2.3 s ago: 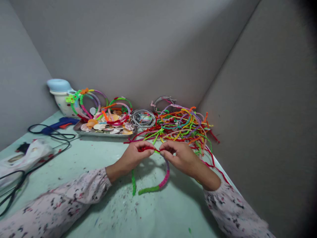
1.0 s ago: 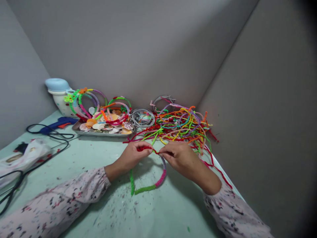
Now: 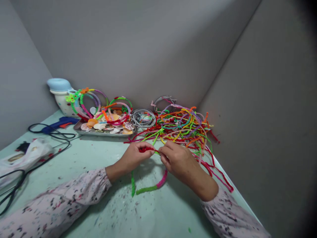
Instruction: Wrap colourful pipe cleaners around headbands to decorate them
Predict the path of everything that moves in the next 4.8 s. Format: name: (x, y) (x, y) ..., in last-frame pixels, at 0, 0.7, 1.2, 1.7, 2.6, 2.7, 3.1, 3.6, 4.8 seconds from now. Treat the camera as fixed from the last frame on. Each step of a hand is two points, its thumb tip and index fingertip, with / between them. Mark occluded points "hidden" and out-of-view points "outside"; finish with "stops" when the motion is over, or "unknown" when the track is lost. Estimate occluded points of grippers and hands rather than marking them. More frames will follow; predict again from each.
multicoloured pipe-cleaner headband with red trim: (163, 179) (162, 178) (163, 178) (163, 179) (163, 179) (163, 178) (162, 177) (162, 174) (166, 173)
left hand: (153, 152)/(155, 153) (152, 151)/(153, 152) (153, 152)/(152, 152) (154, 153)/(154, 150) (154, 153)/(154, 152) (153, 152)/(154, 150) (152, 151)/(153, 150) (152, 148)/(152, 148) (152, 148)/(152, 146)
right hand: (163, 155)/(161, 155) (161, 152)/(158, 152) (162, 151)/(159, 151) (161, 152)/(157, 153) (161, 153)/(157, 153) (162, 152)/(157, 152) (162, 155)/(157, 153) (163, 152)/(159, 154) (161, 148)/(159, 145)

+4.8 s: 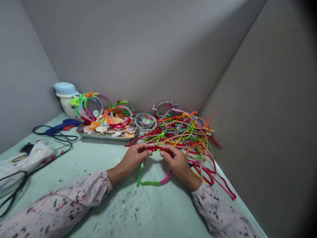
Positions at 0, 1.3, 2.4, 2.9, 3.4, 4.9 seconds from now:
multicoloured pipe-cleaner headband with red trim: (167, 178) (167, 181) (166, 181) (164, 183) (166, 179) (164, 184)
left hand: (153, 152)/(153, 150) (155, 153)/(155, 152) (153, 148)/(155, 151) (156, 152)/(157, 153) (156, 152)/(157, 152) (156, 154)/(157, 155)
right hand: (162, 152)/(160, 149) (160, 151)/(159, 153) (161, 153)/(159, 151) (159, 153)/(158, 153) (164, 152)/(159, 151) (161, 154)/(159, 156)

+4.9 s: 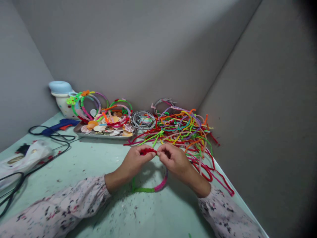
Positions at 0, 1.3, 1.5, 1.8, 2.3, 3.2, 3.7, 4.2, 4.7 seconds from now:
left hand: (155, 153)/(156, 154) (154, 153)/(155, 155) (154, 153)/(155, 155) (154, 152)/(154, 154) (155, 155)/(155, 156) (159, 159)/(159, 161) (158, 157)/(158, 159) (157, 157)/(157, 159) (155, 155)/(155, 158)
right hand: (160, 153)/(158, 155) (156, 153)/(157, 156) (160, 155)/(159, 157) (160, 155)/(160, 157) (160, 153)/(158, 153) (162, 155)/(161, 160) (163, 157)/(159, 160) (165, 159)/(161, 161) (161, 156)/(157, 156)

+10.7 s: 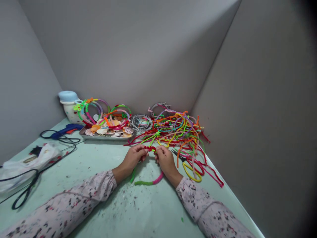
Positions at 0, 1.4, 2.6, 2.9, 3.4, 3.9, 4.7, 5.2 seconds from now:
multicoloured pipe-cleaner headband with red trim: (159, 178) (158, 175) (159, 178) (159, 177) (160, 175) (159, 169) stops
left hand: (148, 150)/(147, 154) (147, 150)/(144, 152) (148, 148)/(147, 153) (148, 148)/(146, 155) (148, 149)/(147, 153) (144, 145)/(143, 149) (147, 147)/(146, 152) (148, 148)/(147, 152)

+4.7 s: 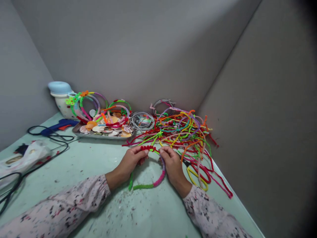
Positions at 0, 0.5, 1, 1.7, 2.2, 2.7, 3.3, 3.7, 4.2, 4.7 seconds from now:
multicoloured pipe-cleaner headband with red trim: (162, 177) (161, 179) (159, 185) (161, 188) (161, 188) (161, 188) (160, 189) (159, 190) (162, 187) (162, 190)
left hand: (149, 151)/(148, 155) (150, 151)/(148, 156) (152, 155)/(152, 154) (153, 158)/(151, 159) stops
right hand: (161, 150)/(159, 151) (161, 151)/(158, 152) (157, 155)/(155, 157) (159, 157)/(155, 158) (156, 154)/(154, 156) (155, 155)/(152, 157) (156, 156)/(152, 158) (156, 158)/(151, 158) (157, 154)/(153, 149) (158, 156)/(154, 158)

